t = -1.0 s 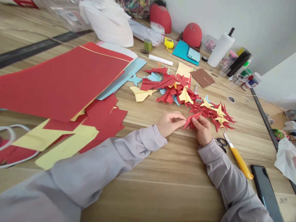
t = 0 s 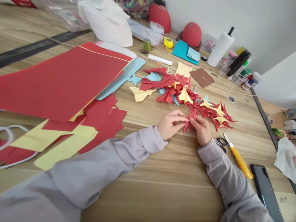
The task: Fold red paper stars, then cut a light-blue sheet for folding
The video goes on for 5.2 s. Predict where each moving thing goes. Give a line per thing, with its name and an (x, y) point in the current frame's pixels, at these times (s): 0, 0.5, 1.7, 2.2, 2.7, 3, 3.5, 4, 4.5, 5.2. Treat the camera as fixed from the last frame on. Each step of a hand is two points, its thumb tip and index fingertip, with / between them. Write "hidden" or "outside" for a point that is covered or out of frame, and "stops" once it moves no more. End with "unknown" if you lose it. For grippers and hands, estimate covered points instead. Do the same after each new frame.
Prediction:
left hand: (184, 123)/(190, 122) (185, 121)/(189, 121) (190, 121)/(182, 118) (188, 118)/(183, 117) (187, 122)/(185, 119) (188, 122)/(185, 121) (187, 115)/(186, 118) (187, 120)/(185, 117) (185, 120)/(185, 119) (188, 122)/(184, 118)
right hand: (190, 118)/(188, 123) (189, 119)/(189, 124) (188, 121)/(186, 127) (185, 122)/(186, 126) (186, 122)/(186, 126) (184, 123)/(184, 126) (186, 122)/(186, 125) stops

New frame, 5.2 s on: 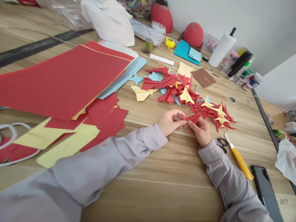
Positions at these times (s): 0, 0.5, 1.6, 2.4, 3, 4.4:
left hand: (190, 122)/(186, 118) (189, 120)/(186, 118) (185, 116)/(187, 116) stops

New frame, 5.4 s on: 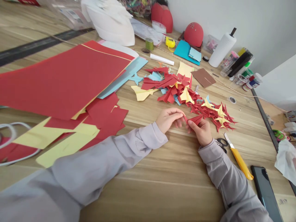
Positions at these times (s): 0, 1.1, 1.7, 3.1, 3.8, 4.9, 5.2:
red folded paper star: (194, 120) (194, 120) (194, 119) (193, 119) (192, 119) (191, 118) (190, 115)
left hand: (184, 115)/(185, 116) (186, 115)/(185, 118) (189, 122)/(187, 123) (191, 125)/(187, 123) (189, 117)/(185, 121) (188, 121)/(186, 117) (187, 117)/(184, 113)
right hand: (188, 121)/(188, 125) (188, 119)/(188, 125) (189, 119)/(187, 125) (188, 121)/(188, 126) (190, 118)/(188, 125) (192, 117)/(190, 124) (195, 116)/(191, 118)

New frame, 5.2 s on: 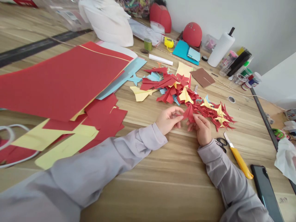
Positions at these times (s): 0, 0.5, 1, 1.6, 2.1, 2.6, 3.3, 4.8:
red folded paper star: (189, 115) (187, 117) (187, 116) (189, 115) (189, 112) (188, 114) (193, 115) (186, 122)
left hand: (186, 117)/(184, 113) (188, 122)/(183, 117) (187, 121)/(184, 118) (187, 120)/(184, 116) (188, 119)/(185, 114) (186, 118)/(186, 112) (194, 113)/(191, 111) (189, 120)/(186, 114)
right hand: (194, 116)/(190, 118) (186, 121)/(187, 124) (186, 121)/(187, 123) (188, 119)/(188, 122) (190, 117)/(189, 117) (192, 119)/(189, 114) (200, 117)/(195, 115) (186, 125)/(185, 125)

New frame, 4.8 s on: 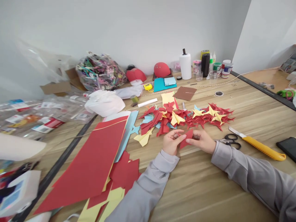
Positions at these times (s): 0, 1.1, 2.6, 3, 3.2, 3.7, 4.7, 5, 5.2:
red folded paper star: (186, 138) (186, 132) (182, 131) (180, 130) (179, 130) (179, 129) (179, 130) stops
black-handled scissors: (228, 142) (228, 142) (221, 140) (198, 135) (197, 139) (199, 142) (199, 150) stops
left hand: (187, 136)/(183, 131) (187, 135)/(183, 129) (183, 130)/(179, 127) (181, 129)/(179, 128) (181, 129)/(179, 128) (180, 128)/(179, 129) (182, 131)/(181, 130) stops
right hand: (186, 141)/(188, 141) (186, 138)/(192, 142) (226, 142)/(223, 138) (200, 142)/(196, 134) (200, 144)/(197, 139) (202, 146)/(192, 137) (199, 153)/(194, 150) stops

